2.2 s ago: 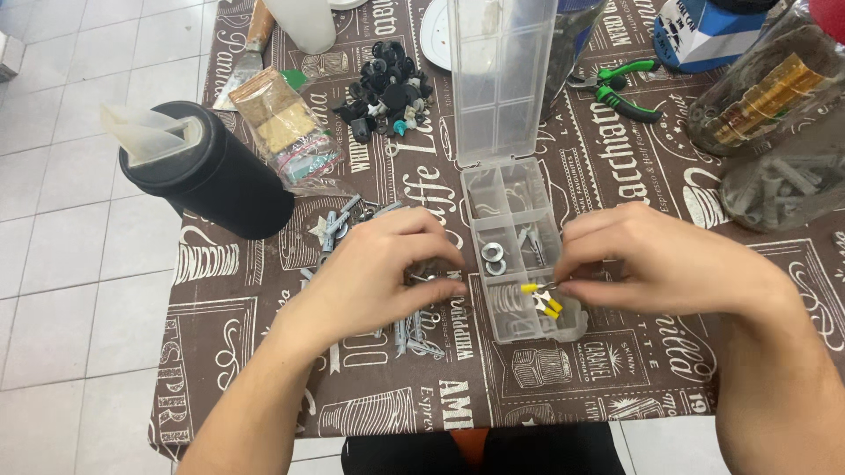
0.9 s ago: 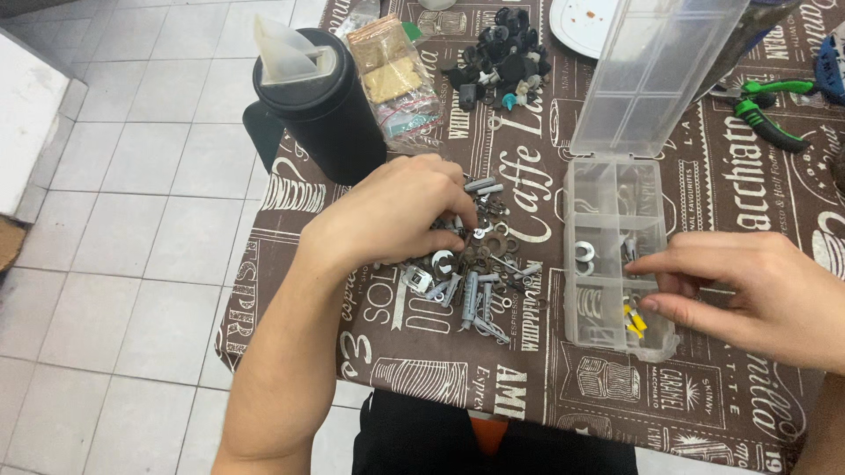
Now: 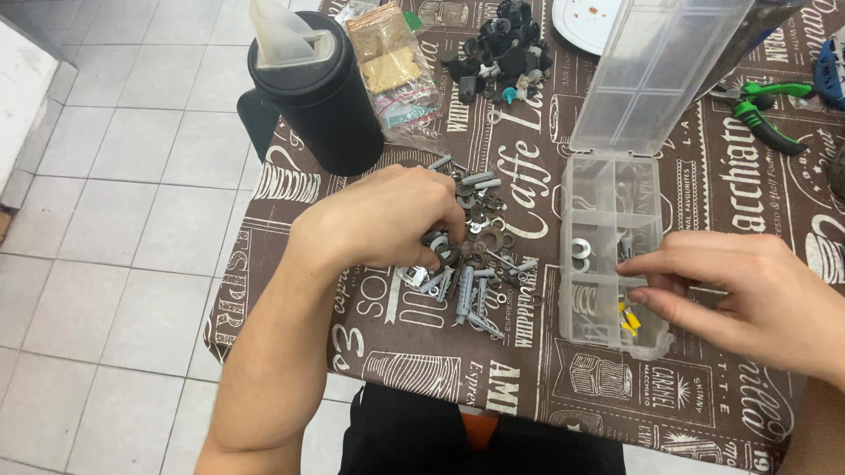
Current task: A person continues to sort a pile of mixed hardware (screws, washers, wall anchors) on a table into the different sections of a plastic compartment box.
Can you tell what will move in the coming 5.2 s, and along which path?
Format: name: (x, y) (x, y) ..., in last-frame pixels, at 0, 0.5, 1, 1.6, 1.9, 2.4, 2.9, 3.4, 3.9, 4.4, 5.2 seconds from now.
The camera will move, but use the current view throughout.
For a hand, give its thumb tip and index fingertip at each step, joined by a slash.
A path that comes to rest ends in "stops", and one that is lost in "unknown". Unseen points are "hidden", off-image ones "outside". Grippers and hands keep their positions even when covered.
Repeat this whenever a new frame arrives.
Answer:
thin silver screw: hidden hidden hidden hidden hidden (599, 257) (599, 253) (641, 184) (597, 206) stops
left hand: (432, 268)/(453, 243) (491, 250)/(500, 222) (600, 316)/(606, 276) (515, 238)/(506, 239) (494, 272)/(497, 266) (577, 265)/(596, 264) (576, 256)/(599, 253) (506, 183)/(514, 182) (500, 188)/(492, 185) (502, 217)/(497, 212) (561, 252)/(569, 241)
right hand: (640, 298)/(618, 272) (643, 299)/(620, 275) (598, 304)/(603, 292) (621, 243)/(626, 234) (610, 258)/(610, 251) (613, 258)/(595, 259) (602, 263)/(596, 254) (650, 197)/(643, 182) (622, 249)/(619, 225) (616, 279)/(605, 227) (605, 274)/(607, 246)

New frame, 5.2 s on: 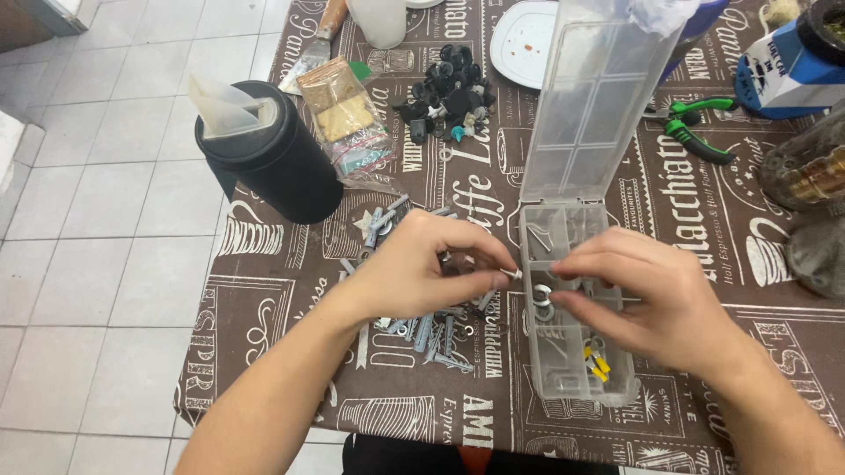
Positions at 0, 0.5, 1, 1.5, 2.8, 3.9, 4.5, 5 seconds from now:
short silver screw: (512, 274) (553, 275) (554, 236) (546, 245) stops
small dark washer: hidden hidden hidden hidden (534, 279) (549, 295) (541, 297) (541, 297)
left hand: (507, 283)/(514, 272) (519, 276)/(523, 274) (482, 235)/(484, 234) (470, 284)/(462, 264) (520, 284)/(524, 278) (473, 209)/(476, 208) (429, 237)/(434, 231) (457, 251)/(460, 250)
right hand: (554, 299)/(552, 272) (566, 285)/(566, 267) (577, 243)/(578, 232) (567, 263)/(565, 260) (550, 288)/(548, 281) (564, 304)/(565, 302) (563, 297)/(551, 287) (563, 297)/(554, 291)

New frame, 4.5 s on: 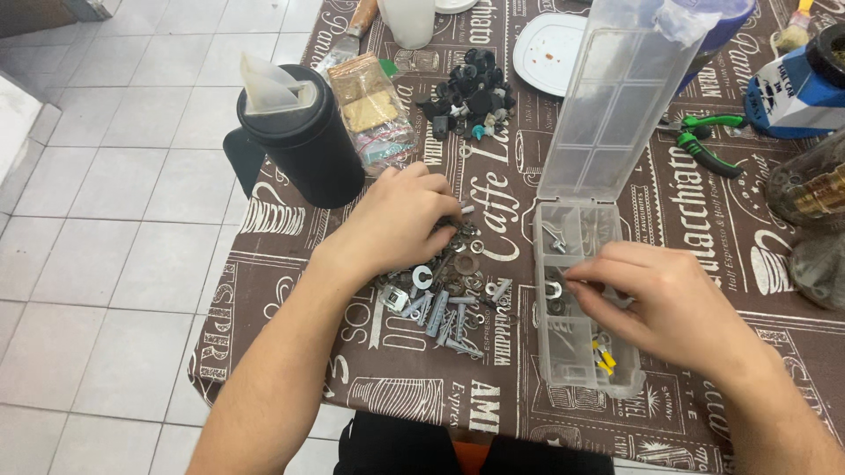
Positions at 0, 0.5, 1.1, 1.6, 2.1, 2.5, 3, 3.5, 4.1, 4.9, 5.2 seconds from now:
left hand: (447, 229)/(452, 223) (475, 241)/(478, 241) (526, 260)/(524, 255) (431, 206)/(429, 202) (461, 206)/(462, 207) (479, 217)/(481, 217) (485, 235)/(487, 231) (495, 240)/(489, 222) (497, 212)/(506, 204) (507, 235)/(502, 217) (528, 259)/(521, 235)
right hand: (576, 291)/(565, 280) (576, 291)/(567, 284) (573, 287)/(569, 273) (570, 294)/(564, 281) (570, 295)/(565, 283) (581, 280)/(581, 270) (596, 259)/(588, 260) (589, 262)/(580, 264) (590, 261)/(580, 246) (600, 283)/(590, 267) (592, 281)/(587, 268)

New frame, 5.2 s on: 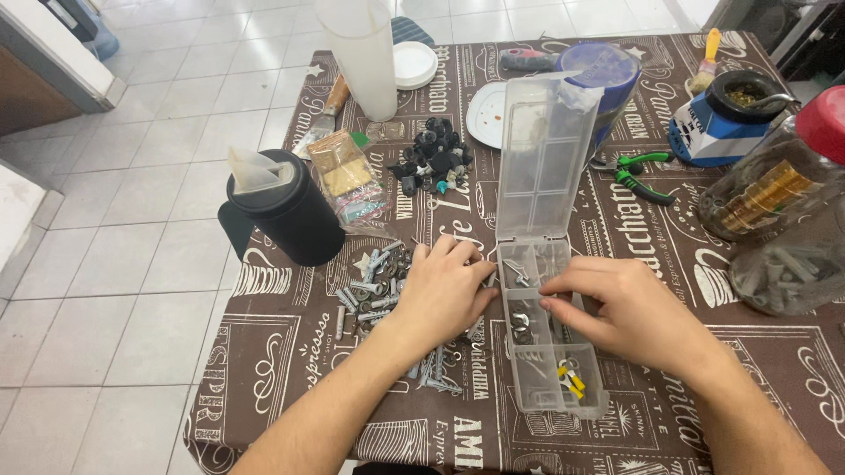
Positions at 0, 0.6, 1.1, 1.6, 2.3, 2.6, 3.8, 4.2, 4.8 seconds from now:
left hand: (496, 294)/(487, 273) (528, 311)/(530, 285) (410, 313)/(406, 296) (415, 297)/(398, 271) (490, 380)/(489, 357) (425, 347)/(426, 338) (348, 337)/(354, 330) (370, 344)/(376, 335) (380, 338)/(374, 315)
right hand: (546, 307)/(541, 297) (537, 311)/(530, 301) (553, 306)/(547, 292) (513, 321)/(506, 312) (517, 374)/(514, 365) (575, 320)/(569, 310) (403, 335)/(394, 338) (475, 300)/(464, 293) (487, 323)/(473, 315)

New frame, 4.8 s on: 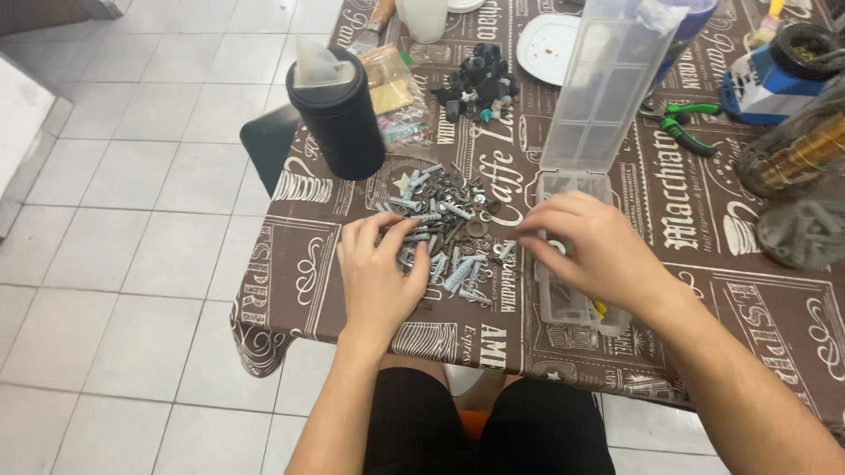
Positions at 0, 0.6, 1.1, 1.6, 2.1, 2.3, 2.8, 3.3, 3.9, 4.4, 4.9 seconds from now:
gray wall anchor: hidden hidden hidden (589, 221) (586, 250) stops
dark flat metal strip: (421, 307) (421, 307) (421, 307) (421, 307) (421, 307) (421, 307) (421, 307) (421, 307) hidden hidden (518, 219)
left hand: (420, 247)/(417, 225) (399, 239)/(400, 226) (407, 235)/(399, 220) (414, 232)/(410, 231) (417, 238)/(415, 236) (416, 237)/(414, 235) (417, 237)/(414, 237) (417, 238)/(415, 237) (415, 234)/(414, 235) (391, 229)/(392, 226) (414, 235)/(412, 226)
right hand: (527, 240)/(514, 231) (458, 256)/(448, 242) (443, 247)/(442, 243) (605, 223)/(602, 215) (597, 253)/(582, 240) (600, 257)/(583, 243) (606, 246)/(594, 241) (602, 236)/(597, 228) (604, 233)/(587, 222) (426, 317)/(430, 301) (531, 230)/(525, 218)

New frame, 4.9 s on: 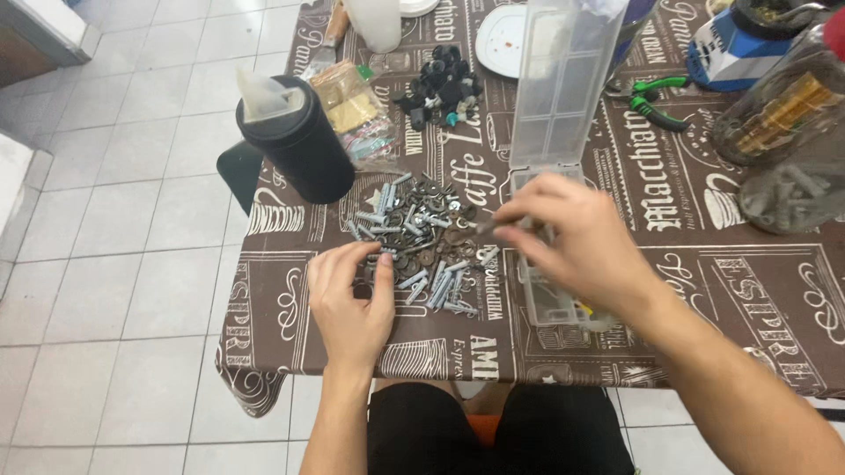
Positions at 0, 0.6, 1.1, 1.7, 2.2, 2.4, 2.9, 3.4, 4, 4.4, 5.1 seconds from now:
dark flat metal strip: (487, 227) (567, 190) (565, 188) (550, 289) stops
left hand: (386, 256)/(383, 246) (451, 172)/(448, 165) (427, 183)/(425, 179) (430, 186)/(425, 186) (427, 183)/(424, 186) (419, 180)/(418, 182) (460, 276)/(463, 258) (495, 246)/(495, 230) (490, 250)/(480, 246) (475, 263)/(471, 263) (494, 261)/(494, 258)
right hand: (502, 237)/(495, 225) (585, 174)/(582, 151) (579, 182)/(572, 173) (567, 269)/(556, 276) (573, 260)/(564, 264) (560, 261)/(559, 265) (536, 250)/(537, 252) (512, 250)/(498, 230) (588, 219)/(578, 219) (566, 218)/(561, 211) (533, 246)/(533, 231)

